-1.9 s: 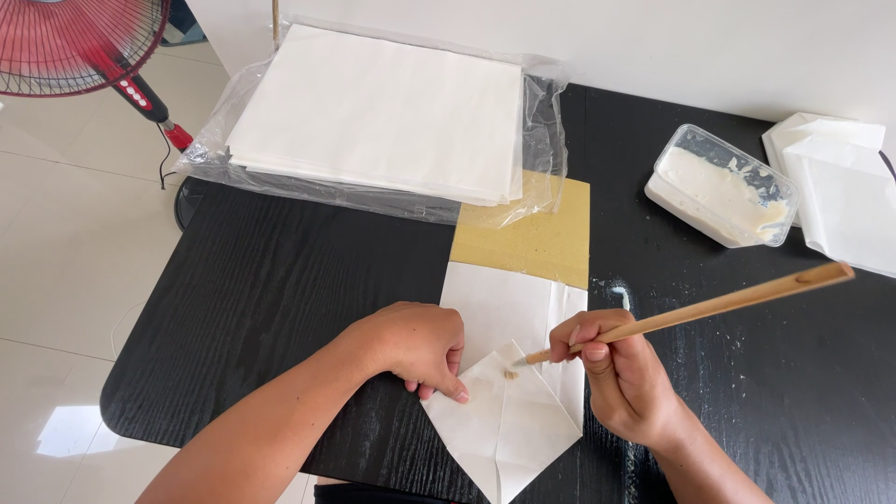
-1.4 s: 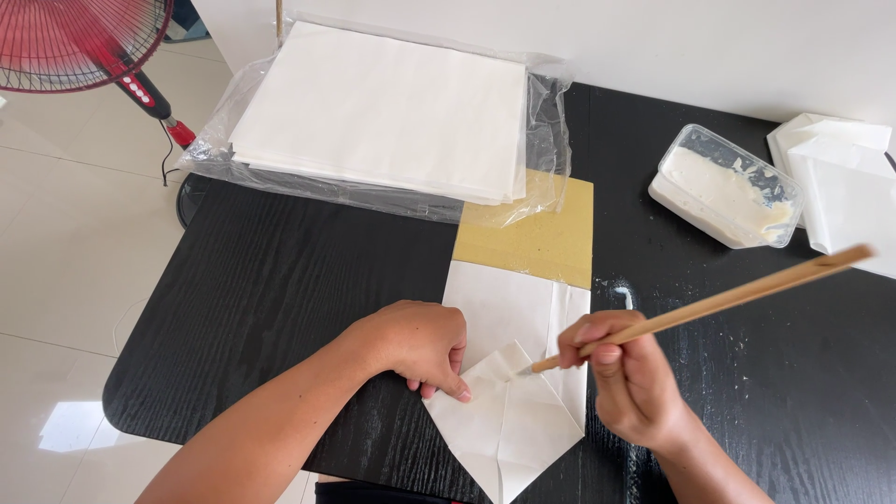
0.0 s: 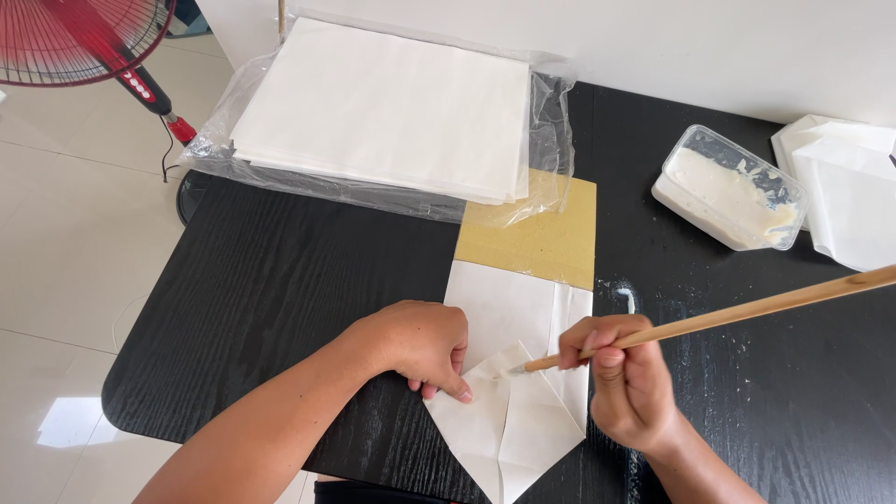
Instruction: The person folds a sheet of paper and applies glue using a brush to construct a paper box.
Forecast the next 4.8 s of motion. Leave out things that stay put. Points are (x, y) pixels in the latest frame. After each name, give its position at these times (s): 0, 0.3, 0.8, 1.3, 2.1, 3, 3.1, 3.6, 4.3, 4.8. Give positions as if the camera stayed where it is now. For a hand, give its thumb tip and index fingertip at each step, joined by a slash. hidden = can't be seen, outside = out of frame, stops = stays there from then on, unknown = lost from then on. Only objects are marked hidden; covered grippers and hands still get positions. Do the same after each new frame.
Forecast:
wooden glue brush: (707, 321) (725, 331) (707, 338) (697, 308) (719, 332) outside outside outside (804, 286) (804, 286)
right hand: (606, 349)/(594, 350) (632, 343)/(616, 348) (606, 351)/(588, 347) (620, 348)/(592, 343) (617, 353)/(600, 345) (805, 273)/(794, 272) outside (848, 226)/(839, 225) (797, 278)/(834, 273) (647, 388)/(651, 395)

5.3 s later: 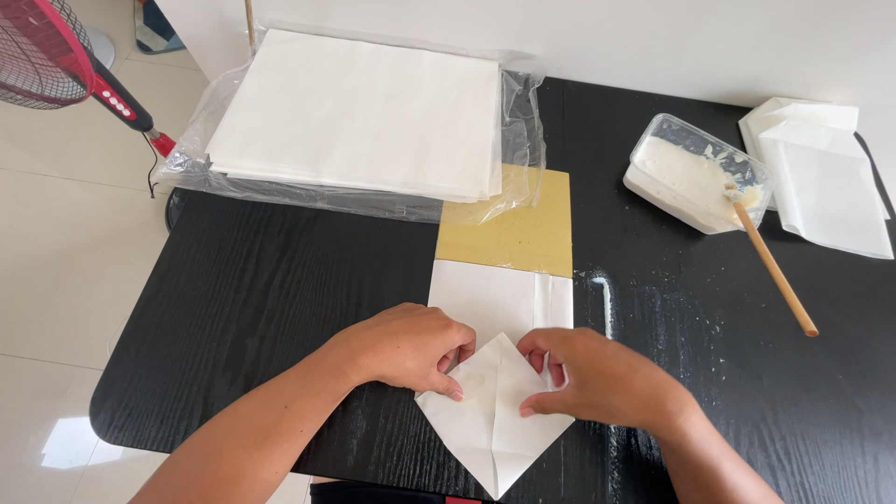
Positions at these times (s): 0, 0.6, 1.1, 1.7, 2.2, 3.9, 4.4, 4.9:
wooden glue brush: (771, 263) (771, 263) (771, 263) (771, 263) (771, 263) (812, 250) outside (808, 502)
left hand: (457, 400)/(452, 371) (457, 403)/(474, 373) (457, 410)/(482, 390) (432, 470)/(489, 387) (477, 470)/(501, 409) unknown
right hand: (522, 413)/(527, 373) (523, 407)/(512, 374) (522, 409)/(513, 400) (521, 408)/(514, 396) (558, 451)/(505, 398) (797, 235)/(803, 226) outside outside/(748, 501)

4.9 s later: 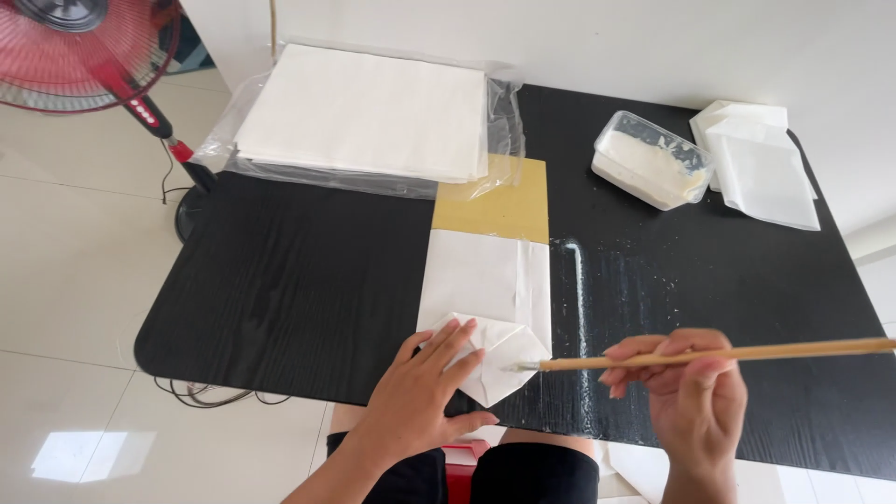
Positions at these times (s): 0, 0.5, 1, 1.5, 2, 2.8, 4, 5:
wooden glue brush: (714, 356) (644, 374) (633, 395) (662, 440) (676, 453) (657, 431) (677, 394) (643, 434)
left hand: (493, 413)/(480, 349) (475, 402)/(465, 388) (488, 424)/(469, 332) (478, 414)/(471, 340) (475, 405)/(471, 340) (502, 420)/(474, 329) (483, 421)/(475, 332) (485, 420)/(475, 332)
right hand: (717, 356)/(667, 351) (615, 385)/(587, 377) (574, 402)/(538, 410) (586, 428)/(553, 415) (646, 458)/(597, 437) (613, 422)/(569, 413) (621, 380)/(594, 392) (618, 418)/(602, 416)

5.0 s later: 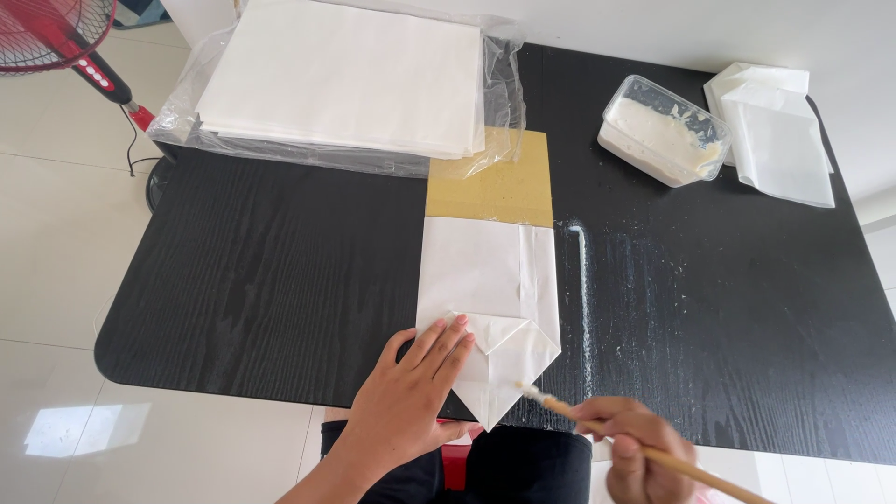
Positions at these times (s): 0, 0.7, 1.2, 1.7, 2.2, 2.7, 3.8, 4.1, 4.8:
wooden glue brush: (651, 452) (621, 478) (614, 478) (611, 479) (629, 449) (682, 435) (650, 400) (672, 412) (677, 417)
left hand: (481, 428)/(470, 338) (479, 428)/(471, 336) (480, 428)/(470, 336) (480, 428)/(471, 336) (483, 429)/(463, 335) (484, 429)/(454, 337) (448, 405)/(451, 338) (454, 408)/(451, 339) (466, 417)/(450, 338)
right hand: (627, 442)/(608, 434) (583, 454)/(564, 461) (586, 454)/(569, 459) (583, 458)/(567, 459) (590, 432)/(568, 427) (625, 420)/(594, 423) (584, 400)/(562, 414) (602, 401)/(575, 407) (617, 403)/(588, 409)

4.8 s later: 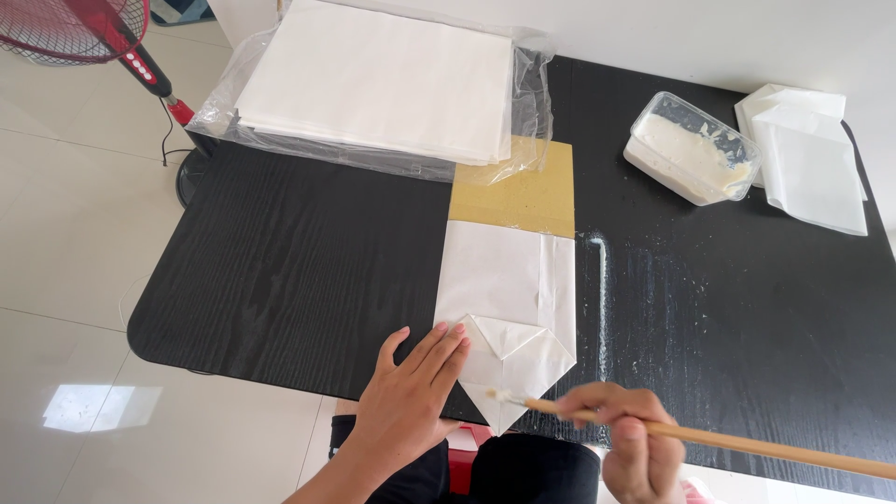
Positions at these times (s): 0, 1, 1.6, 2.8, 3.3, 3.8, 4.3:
wooden glue brush: (693, 435) (696, 412) (711, 413) (729, 410) (706, 430) (657, 423) (699, 434)
right hand: (633, 417)/(601, 421) (624, 413)/(600, 425) (633, 407)/(604, 416) (649, 397)/(623, 407) (635, 415)/(607, 419) (584, 410)/(561, 413) (616, 415)/(592, 415)

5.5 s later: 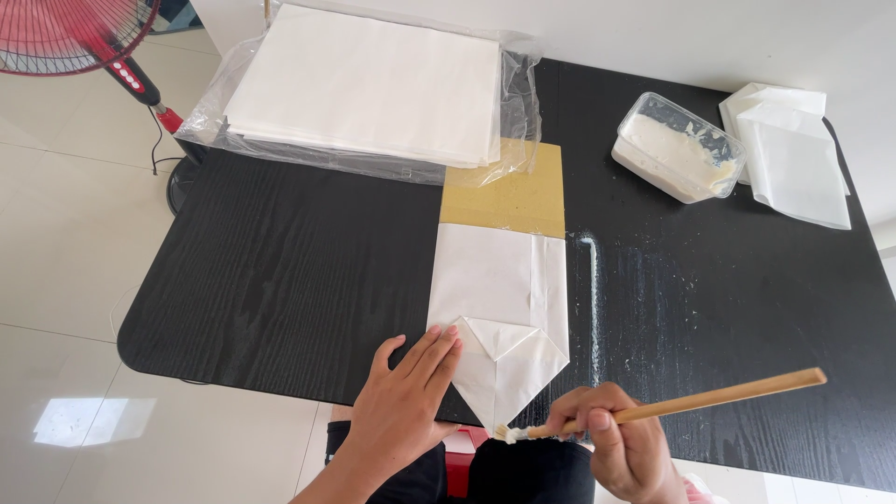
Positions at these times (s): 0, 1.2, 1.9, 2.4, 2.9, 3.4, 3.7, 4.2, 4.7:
wooden glue brush: (661, 407) (719, 399) (729, 399) (832, 312) (796, 208) (752, 209) (735, 221) stops
left hand: (460, 419)/(460, 343) (460, 417)/(460, 343) (466, 422)/(461, 343) (483, 438)/(462, 349) (445, 363)/(461, 344) (441, 354)/(460, 345) (443, 360)/(459, 347) (488, 443)/(460, 350) (483, 431)/(462, 353)
right hand: (601, 407)/(576, 422) (650, 393)/(622, 403) (664, 397)/(635, 404) (862, 324)/(835, 302) (766, 173)/(757, 172) (718, 187)/(720, 181) (713, 220)/(742, 195) (712, 272)/(695, 269) (555, 386)/(553, 383)

